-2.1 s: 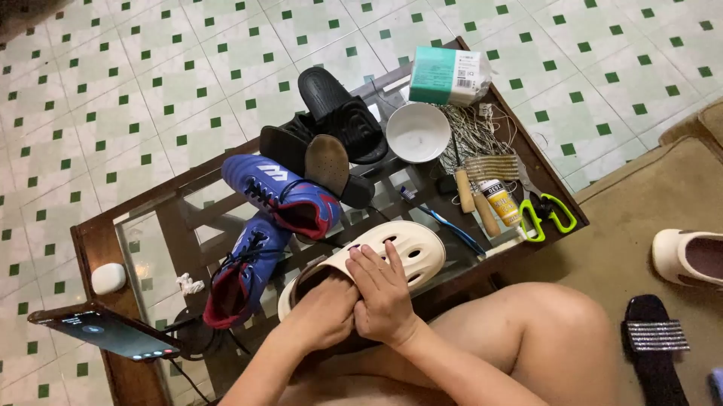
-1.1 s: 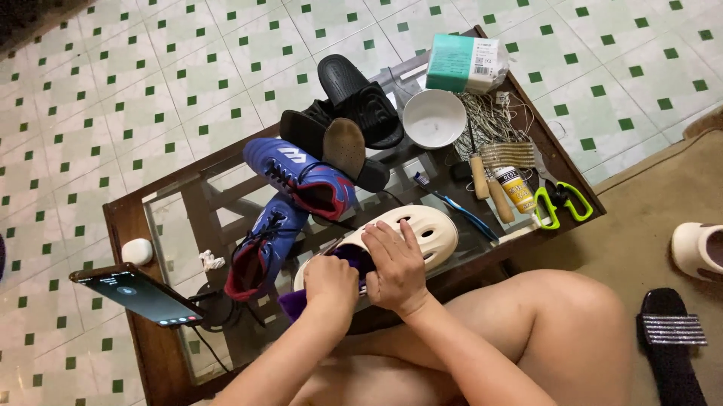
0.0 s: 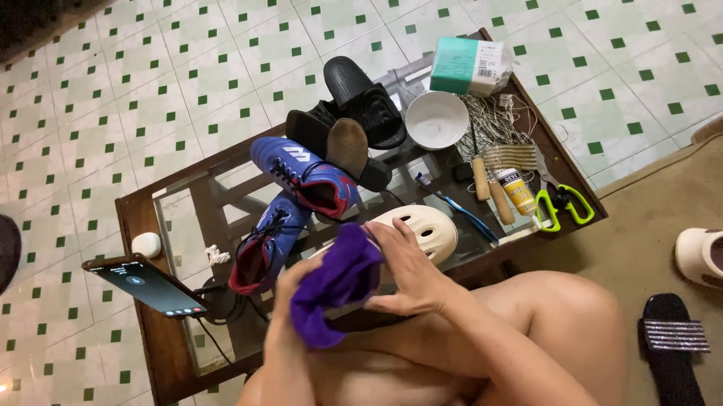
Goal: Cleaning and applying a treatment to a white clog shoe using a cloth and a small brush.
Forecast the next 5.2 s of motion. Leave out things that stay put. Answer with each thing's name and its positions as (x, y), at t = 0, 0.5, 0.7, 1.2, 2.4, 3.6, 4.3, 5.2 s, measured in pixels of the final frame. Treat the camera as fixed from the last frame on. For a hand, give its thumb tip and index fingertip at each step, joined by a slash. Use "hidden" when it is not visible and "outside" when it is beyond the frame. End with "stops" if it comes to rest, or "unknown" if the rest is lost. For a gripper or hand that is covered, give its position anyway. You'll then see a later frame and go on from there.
white clog shoe: (390, 250) (380, 254) (381, 253) (378, 253) (408, 294) (410, 287) (405, 282) (398, 288)
purple cloth: (336, 282) (355, 270) (310, 281) (278, 305) (353, 293) (370, 264) (356, 284) (332, 299)
left hand: (330, 260)/(341, 257) (358, 279)/(356, 264) (363, 273)/(371, 253) (276, 316)/(270, 307) (395, 298)/(390, 279) (400, 271)/(393, 266) (388, 288)/(393, 299) (367, 344)/(361, 322)
right hand: (365, 306)/(366, 227) (363, 284)/(359, 226) (361, 282)/(356, 227) (365, 273)/(360, 232) (409, 340)/(403, 341) (416, 329)/(406, 334) (402, 319)/(405, 323) (406, 323)/(412, 329)

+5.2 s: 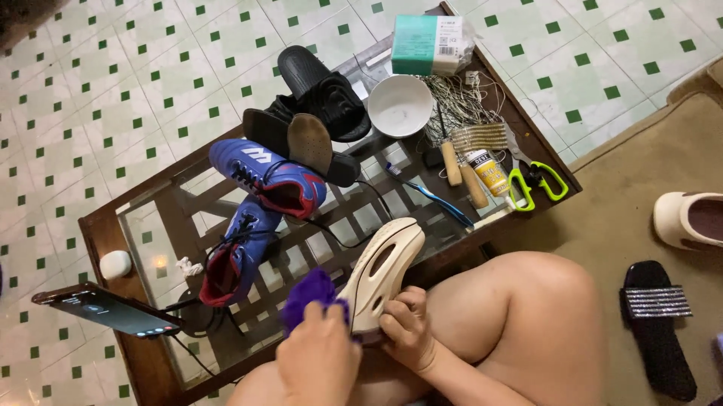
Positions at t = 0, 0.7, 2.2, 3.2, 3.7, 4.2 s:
white clog shoe: (371, 286) (358, 298) (339, 260) stops
purple cloth: (311, 300) (171, 205) (240, 200) stops
blue and white toothbrush: (430, 196) (430, 196) (425, 195) (406, 193) (391, 181) (386, 185)
left hand: (344, 345)/(337, 323) (56, 180)/(31, 181) (307, 283)/(301, 252) (305, 284)/(301, 252) (310, 289)/(307, 258) (309, 287)/(306, 256)
right hand: (380, 322)/(388, 326) (379, 316)/(391, 330) (429, 222)/(433, 192) (420, 183)/(421, 185) (418, 172)/(397, 181) (423, 170)/(394, 184)

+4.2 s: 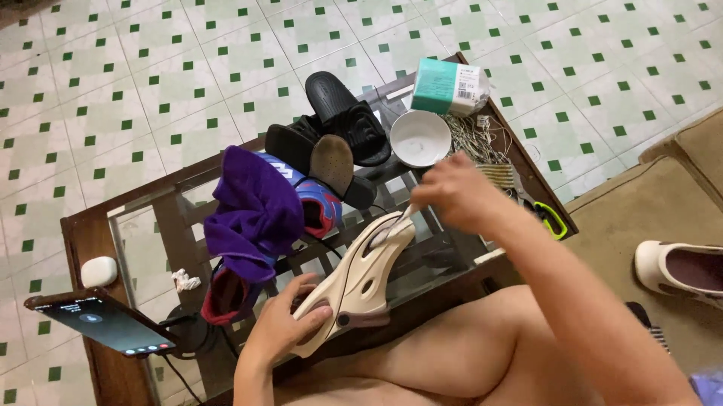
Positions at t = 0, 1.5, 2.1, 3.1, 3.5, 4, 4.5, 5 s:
blue and white toothbrush: (409, 211) (458, 151) (450, 161) (448, 177) (442, 197) (427, 271) (396, 313) (422, 280)
right hand: (445, 199)/(415, 211) (468, 166)/(464, 154) (458, 169)/(461, 162) (465, 191)/(463, 183) (471, 221)/(463, 203) (446, 291)/(447, 278) (420, 326)/(415, 306) (441, 300)/(438, 283)

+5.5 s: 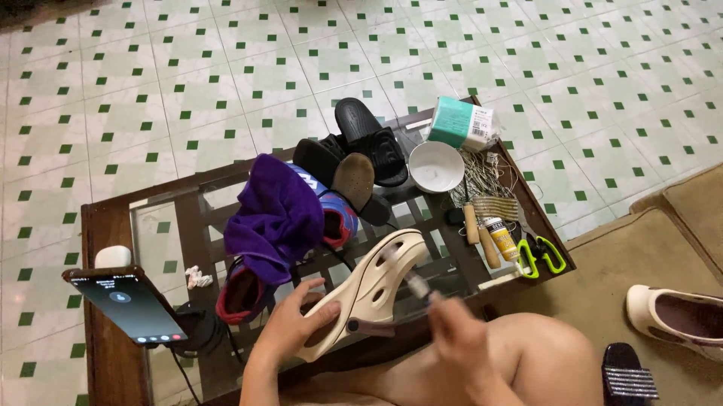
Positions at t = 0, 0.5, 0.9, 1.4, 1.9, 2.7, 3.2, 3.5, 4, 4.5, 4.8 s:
blue and white toothbrush: (423, 290) (412, 298) (437, 284) (440, 282) (434, 287) (440, 286) (434, 286) (445, 274) (441, 214) (425, 220) (427, 223)
right hand: (434, 314)/(430, 299) (427, 319)/(422, 303) (445, 308)/(444, 294) (445, 305)/(444, 294) (438, 308)/(437, 295) (445, 302)/(441, 302) (443, 311)/(442, 296) (480, 305)/(459, 276) (474, 196)/(453, 207) (453, 203)/(431, 210) (454, 211)/(436, 211)

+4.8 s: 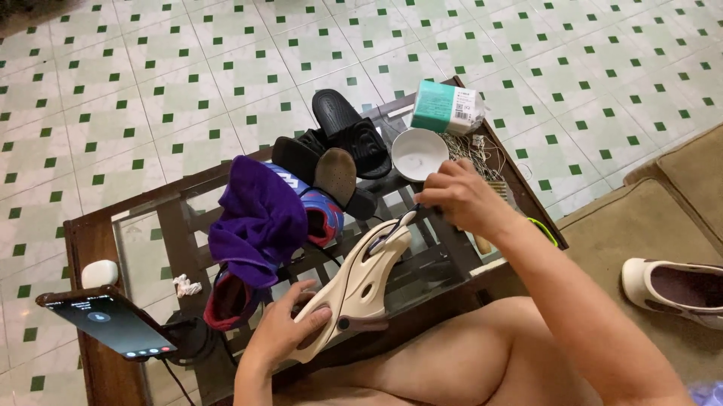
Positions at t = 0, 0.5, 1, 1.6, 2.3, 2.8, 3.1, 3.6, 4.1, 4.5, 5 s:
blue and white toothbrush: (412, 214) (418, 206) (410, 216) (411, 220) (450, 214) (415, 288) (406, 306) (403, 305) (414, 274) (410, 287) (425, 283)
right hand: (439, 199)/(420, 201) (441, 190)/(425, 195) (431, 203)/(413, 209) (436, 206)/(417, 212) (467, 213)/(462, 211) (432, 304)/(426, 288) (420, 325)/(417, 305) (418, 331)/(413, 311) (424, 296)/(421, 283) (422, 310)/(417, 292) (434, 306)/(432, 289)

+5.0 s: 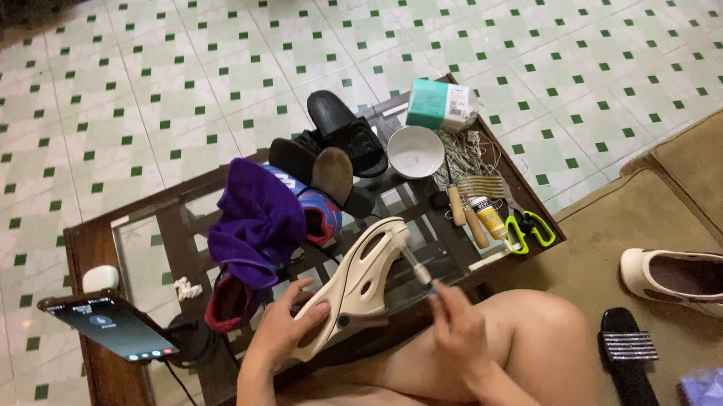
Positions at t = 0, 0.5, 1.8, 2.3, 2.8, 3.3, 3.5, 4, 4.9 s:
purple cloth: (256, 222) (256, 222) (256, 222) (256, 222) (260, 208) (289, 229) (444, 303) (430, 242) (433, 280)
blue and white toothbrush: (426, 279) (413, 282) (417, 271) (439, 259) (474, 258) (512, 257) (493, 284) (435, 201) (429, 237)
left hand: (328, 302)/(315, 279) (328, 304)/(315, 279) (328, 303)/(315, 280) (329, 305)/(315, 281) (299, 226)/(256, 198) (297, 248)/(287, 246) (458, 339)/(444, 323) (369, 321)/(329, 273) (353, 316)/(314, 270)
right hand: (435, 301)/(433, 284) (425, 304)/(422, 285) (426, 294)/(421, 283) (447, 279)/(446, 271) (478, 280)/(478, 271) (473, 299)/(467, 277) (446, 319)/(447, 286) (420, 222)/(426, 226) (428, 256)/(424, 266)

